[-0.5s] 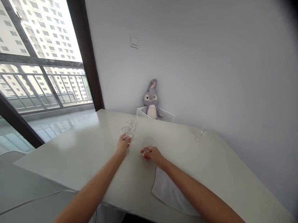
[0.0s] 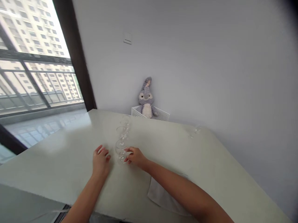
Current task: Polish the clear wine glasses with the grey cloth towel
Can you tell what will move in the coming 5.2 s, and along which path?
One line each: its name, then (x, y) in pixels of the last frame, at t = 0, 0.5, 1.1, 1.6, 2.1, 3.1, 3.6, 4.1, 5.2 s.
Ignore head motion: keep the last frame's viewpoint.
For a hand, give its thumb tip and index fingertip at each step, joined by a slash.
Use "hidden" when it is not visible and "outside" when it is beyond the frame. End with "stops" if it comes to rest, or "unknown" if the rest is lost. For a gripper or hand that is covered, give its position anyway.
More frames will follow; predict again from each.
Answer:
clear wine glass: (121, 151) (118, 149) (118, 147) (119, 142) stops
clear wine glass: (196, 131) (197, 133) (167, 138) (130, 156) (110, 155) stops
grey cloth towel: (168, 195) (168, 195) (168, 195) (168, 195) (173, 194) (157, 127) (211, 140) (168, 142) (205, 156)
left hand: (108, 151)/(103, 146) (105, 165)/(99, 160) (121, 156)/(120, 151) (117, 151)/(117, 148) (101, 162)/(97, 156) unknown
right hand: (128, 159)/(123, 152) (194, 134)/(198, 133) (163, 142)/(163, 142) (128, 166)/(126, 166) (154, 176)/(146, 177) (156, 130)/(155, 127) (206, 139)/(206, 137) (166, 149)/(165, 143) (201, 159)/(200, 153)

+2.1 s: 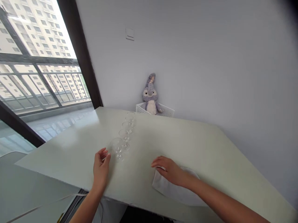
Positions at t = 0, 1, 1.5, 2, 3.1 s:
grey cloth towel: (177, 185) (162, 123) (217, 136) (172, 138) (210, 152)
right hand: (158, 167)/(151, 169) (160, 126)/(159, 123) (212, 135)/(213, 133) (171, 144)/(169, 139) (206, 155)/(205, 149)

